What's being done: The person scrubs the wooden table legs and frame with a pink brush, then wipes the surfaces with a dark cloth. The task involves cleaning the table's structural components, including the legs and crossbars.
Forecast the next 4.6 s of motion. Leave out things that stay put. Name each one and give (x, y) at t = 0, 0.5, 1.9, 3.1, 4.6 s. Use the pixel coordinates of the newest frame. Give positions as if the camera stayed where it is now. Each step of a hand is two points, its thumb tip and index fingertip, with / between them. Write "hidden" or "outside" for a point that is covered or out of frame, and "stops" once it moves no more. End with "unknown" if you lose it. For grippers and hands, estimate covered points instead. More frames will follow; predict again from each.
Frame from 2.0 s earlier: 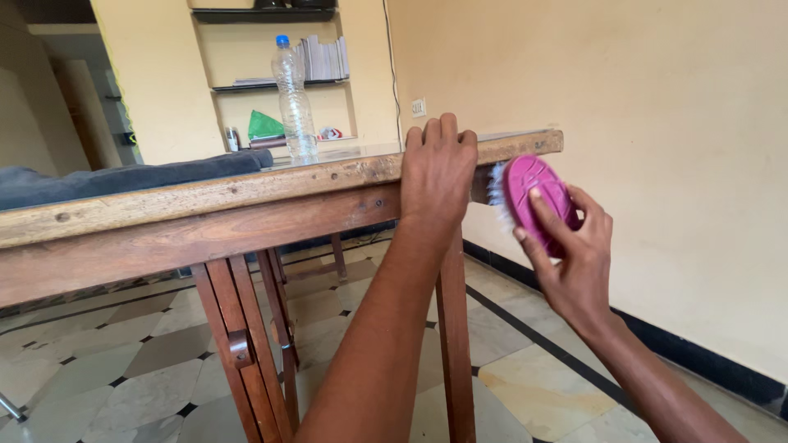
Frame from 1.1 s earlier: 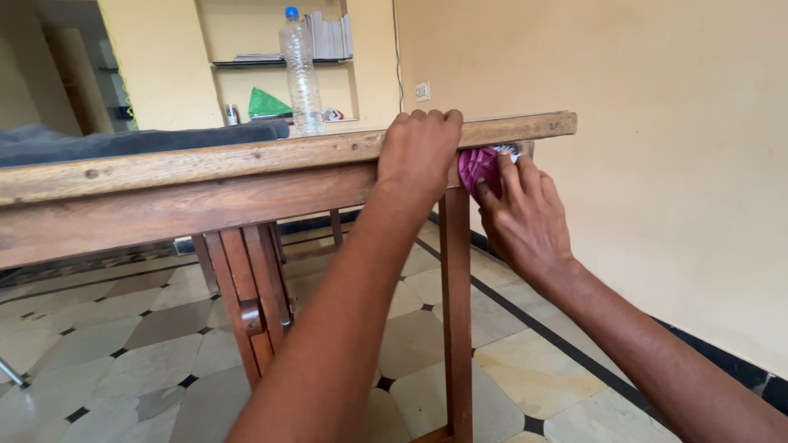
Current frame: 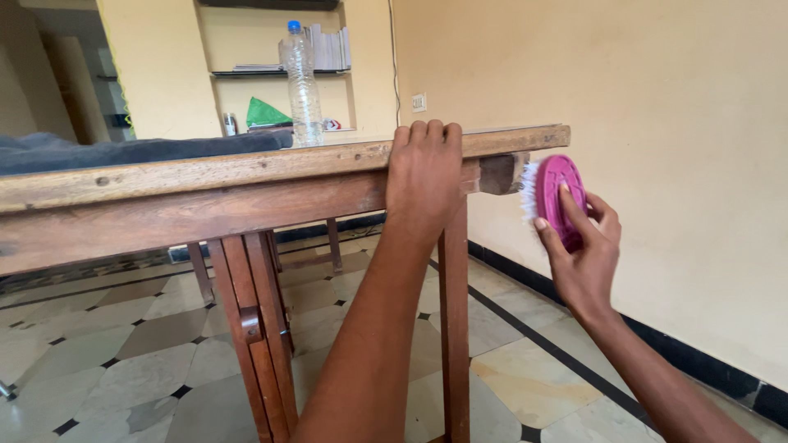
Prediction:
pink scrub brush: (554, 202) (529, 205) (543, 193) (543, 192) (472, 186)
left hand: (445, 173)/(447, 138) (449, 178)/(446, 145) (450, 175)/(446, 141) (456, 175)/(442, 144) (441, 196)/(449, 117)
right hand: (539, 224)/(562, 189) (555, 192)/(533, 189) (526, 218)/(549, 182) (521, 216)/(544, 181) (454, 235)/(457, 201)

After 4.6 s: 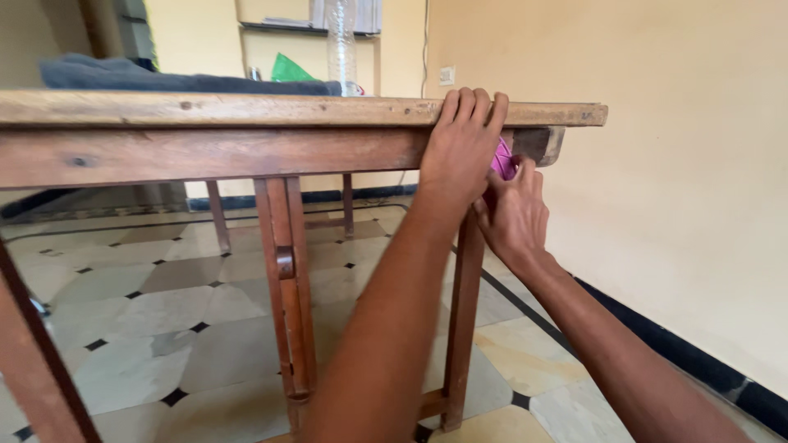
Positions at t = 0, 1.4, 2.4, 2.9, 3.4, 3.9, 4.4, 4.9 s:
pink scrub brush: (502, 160) (116, 177) (46, 186) outside outside outside outside outside
left hand: (473, 166)/(491, 90) (141, 238)/(91, 183) (91, 217)/(11, 152) outside outside outside outside outside
right hand: (479, 205)/(486, 173) (154, 216)/(110, 173) (185, 104)/(239, 110) (174, 105)/(221, 106) (179, 107)/(221, 108) stops

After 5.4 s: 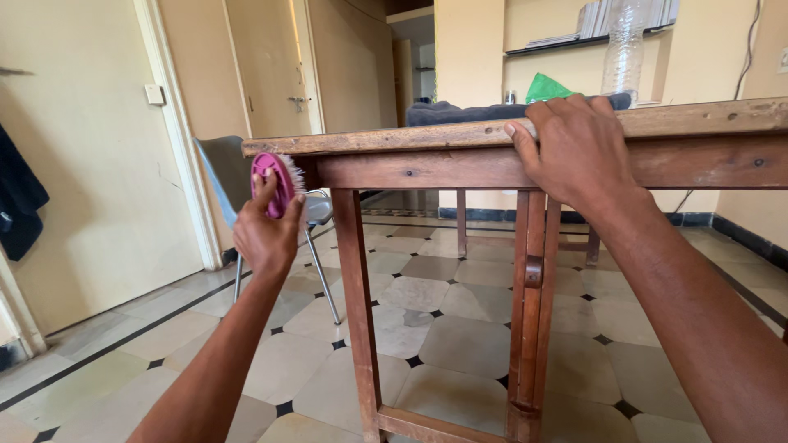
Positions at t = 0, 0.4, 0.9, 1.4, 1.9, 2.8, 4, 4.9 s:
pink scrub brush: (277, 185) (286, 185) (271, 190) (320, 186) (331, 225) (414, 219) (590, 230) (704, 226)
left hand: (301, 202)/(272, 179) (307, 204)/(277, 175) (295, 197)/(261, 180) (342, 206)/(322, 181) (351, 232)/(327, 215) (427, 211)/(395, 207) (615, 230)/(569, 214) (724, 234)/(682, 210)
right hand: (511, 128)/(533, 127) (511, 129)/(533, 126) (513, 129)/(534, 122) (516, 129)/(537, 125) (517, 128)/(540, 129) (518, 132)/(543, 129) (657, 148)/(681, 110) (743, 312)/(753, 235)

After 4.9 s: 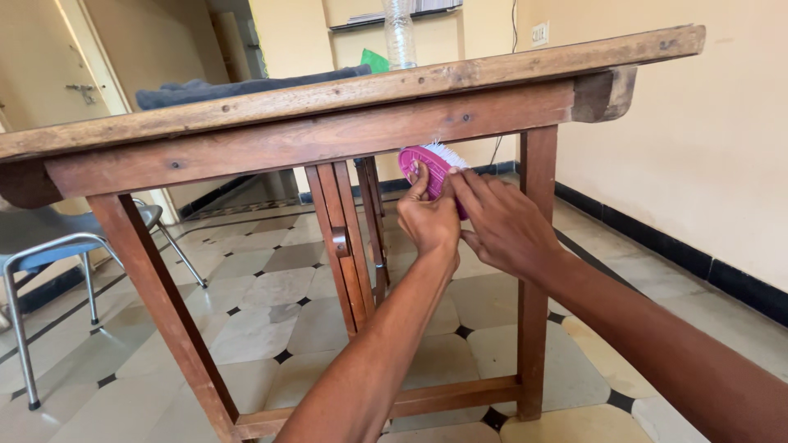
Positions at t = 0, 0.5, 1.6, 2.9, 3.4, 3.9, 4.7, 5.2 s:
pink scrub brush: (433, 172) (441, 167) (562, 163) (474, 225) (376, 224) (376, 218) (388, 307) (379, 247)
left hand: (450, 176)/(424, 161) (427, 182)/(429, 161) (349, 256)/(365, 210) (323, 232)/(327, 201) (332, 207)/(320, 189) stops
right hand: (467, 238)/(456, 173) (465, 200)/(433, 159) (550, 204)/(580, 138) (470, 235)/(486, 189) (383, 228)/(386, 207) (384, 223)/(388, 200) (392, 306)/(397, 291) (386, 255)/(391, 235)

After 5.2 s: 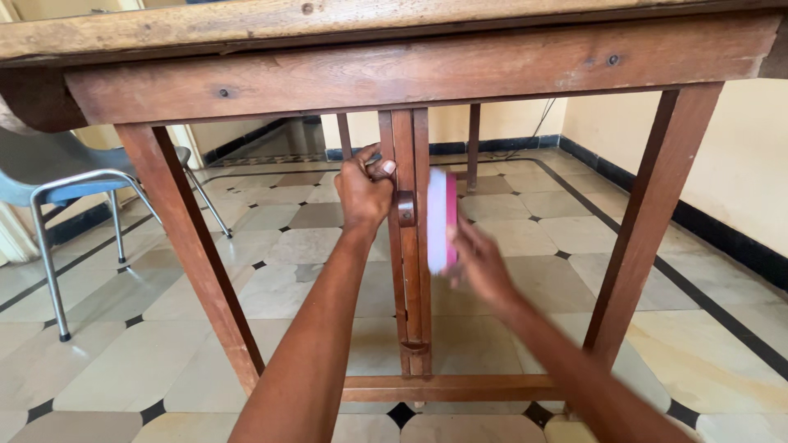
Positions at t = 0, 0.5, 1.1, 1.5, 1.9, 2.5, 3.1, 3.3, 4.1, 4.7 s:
pink scrub brush: (442, 221) (444, 230) (447, 232) (446, 286) (425, 187) (372, 150) (371, 147) (382, 212) (382, 232) (384, 247)
left hand: (389, 170)/(376, 148) (390, 171)/(376, 149) (395, 169)/(381, 147) (394, 171)/(379, 150) (403, 206)/(380, 168) (362, 139)/(346, 130) (357, 132)/(347, 116) (375, 211)/(367, 192) (373, 230)/(361, 214) (373, 245)/(369, 230)
right hand: (452, 232)/(455, 209) (458, 231)/(456, 220) (458, 228)/(451, 230) (450, 293)/(457, 262) (438, 236)/(439, 188) (448, 203)/(445, 173) (433, 239)/(441, 247) (436, 240)/(437, 239) (434, 246)/(438, 240) (434, 247)/(437, 243)

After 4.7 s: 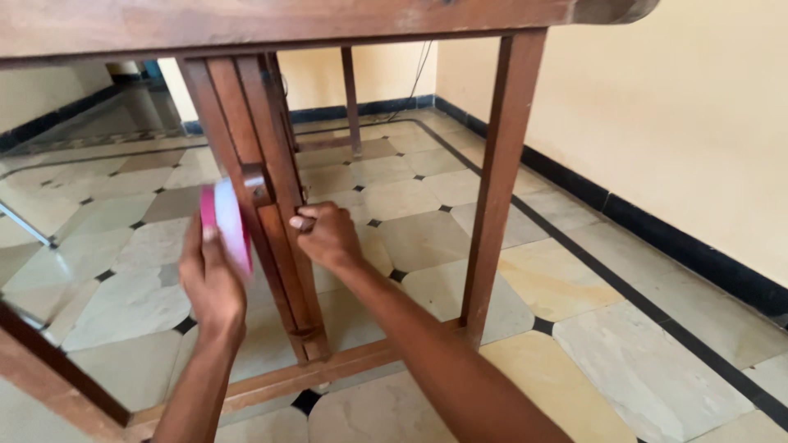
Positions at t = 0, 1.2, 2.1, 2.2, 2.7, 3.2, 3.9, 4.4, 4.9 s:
pink scrub brush: (227, 229) (253, 303) (286, 391) (282, 388) (322, 390) (317, 346) (293, 351) (319, 390) (297, 385)
left hand: (208, 228)/(206, 211) (251, 312)/(238, 292) (258, 392)/(269, 375) (251, 402)/(267, 382) (297, 416)/(299, 370) (254, 433)/(260, 376) (254, 432)/(262, 376) (246, 423)/(263, 376) (241, 428)/(259, 376)
right hand: (296, 220)/(299, 215) (291, 220)/(298, 228) (297, 235)/(298, 223) (309, 275)/(319, 254) (360, 380)/(326, 386) (314, 374)/(311, 333) (296, 380)/(292, 343) (339, 375)/(328, 381) (325, 375)/(294, 388)

